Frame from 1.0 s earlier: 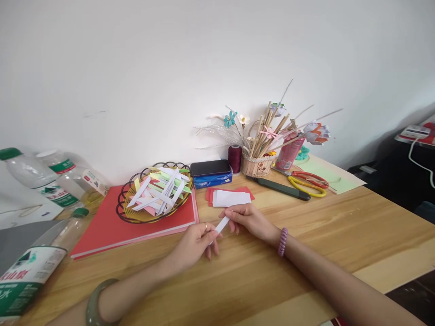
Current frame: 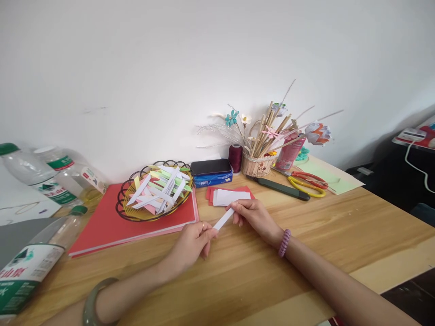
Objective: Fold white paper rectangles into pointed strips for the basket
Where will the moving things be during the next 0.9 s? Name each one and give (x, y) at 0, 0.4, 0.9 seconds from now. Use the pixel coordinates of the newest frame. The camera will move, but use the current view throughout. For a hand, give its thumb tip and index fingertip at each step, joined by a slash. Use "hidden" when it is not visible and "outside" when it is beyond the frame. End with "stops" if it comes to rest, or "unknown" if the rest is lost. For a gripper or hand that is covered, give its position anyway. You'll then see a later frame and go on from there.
folded white paper strip: (224, 219) (224, 219) (164, 181)
left hand: (217, 229)/(215, 241) (216, 229)/(215, 244) (163, 188)/(158, 202)

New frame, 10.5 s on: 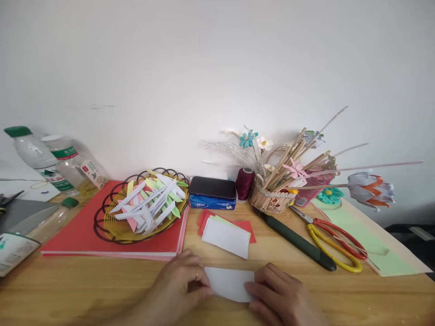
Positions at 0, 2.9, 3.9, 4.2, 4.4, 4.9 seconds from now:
white paper rectangle: (230, 283) (231, 278) (235, 276) (233, 277) (225, 277) (227, 278)
left hand: (209, 289)/(210, 293) (201, 266)/(205, 272) (217, 290)/(231, 273) (211, 302)/(220, 280) (196, 296)/(208, 279) (197, 301)/(207, 281)
right hand: (253, 298)/(250, 296) (255, 279)/(253, 288) outside/(230, 287) outside/(230, 288) outside/(232, 288) outside/(213, 292)

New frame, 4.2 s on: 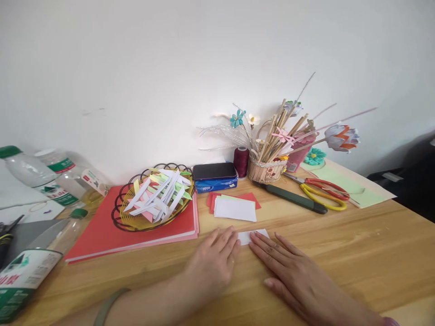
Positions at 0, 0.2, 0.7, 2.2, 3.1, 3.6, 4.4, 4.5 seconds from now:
white paper rectangle: (249, 237) (242, 238) (244, 237) (229, 252) (233, 253) (226, 256) (236, 229) (219, 234)
left hand: (235, 259)/(238, 243) (222, 258)/(228, 245) (223, 260)/(228, 246) (229, 261)/(225, 251) (213, 253)/(218, 261) (221, 256)/(228, 259) (223, 239)/(228, 248) (227, 243)/(234, 243)
right hand: (265, 279)/(249, 244) (268, 283)/(250, 244) (246, 314)/(236, 247) (240, 256)/(238, 264) (256, 237)/(255, 246) (229, 252)/(228, 261) (261, 228)/(258, 228) (253, 256)/(239, 250)

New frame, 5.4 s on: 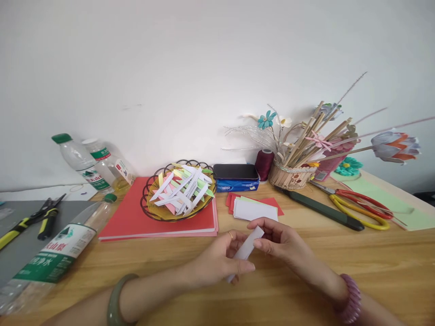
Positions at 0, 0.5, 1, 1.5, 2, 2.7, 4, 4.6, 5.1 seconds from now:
white paper rectangle: (246, 251) (247, 250) (245, 259) (255, 253) (262, 242) (262, 242) (261, 241) (264, 243) (261, 266)
left hand: (262, 270)/(252, 248) (247, 238)/(254, 251) (251, 248)/(254, 255) (245, 259)/(259, 248) (246, 265)/(251, 262) (247, 269)/(251, 263) (250, 273)/(253, 263) (249, 268)/(251, 262) (246, 259)/(245, 258)
right hand: (251, 241)/(244, 232) (260, 234)/(251, 222) (276, 278)/(251, 261) (277, 260)/(264, 259) (274, 266)/(260, 260) (263, 257)/(265, 269) (265, 252)/(271, 262) (280, 268)/(268, 260) outside/(252, 303)

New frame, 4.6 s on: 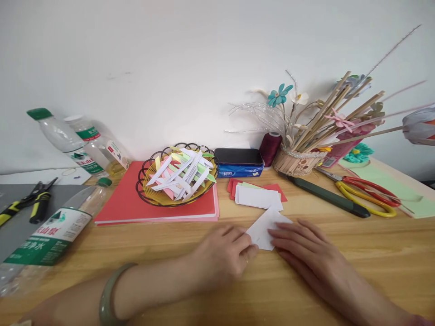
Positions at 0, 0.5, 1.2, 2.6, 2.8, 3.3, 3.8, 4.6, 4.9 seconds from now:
white paper rectangle: (268, 229) (264, 252) (274, 273) (274, 277) (273, 275) (273, 276) (271, 275) (265, 250) (264, 245)
left hand: (252, 253)/(253, 247) (249, 245)/(247, 243) (251, 245)/(251, 245) (254, 250)/(257, 246) (255, 247)/(251, 245) (255, 247)/(253, 243) (252, 248)/(251, 247) (256, 269)/(255, 269) (256, 271)/(248, 278)
right hand: (283, 253)/(271, 245) (274, 323)/(256, 288) (266, 234)/(265, 242) (272, 254)/(265, 256) (268, 248)/(263, 252) (272, 252)/(256, 244) (302, 274)/(281, 270) (274, 268)/(272, 277) (272, 261)/(272, 273)

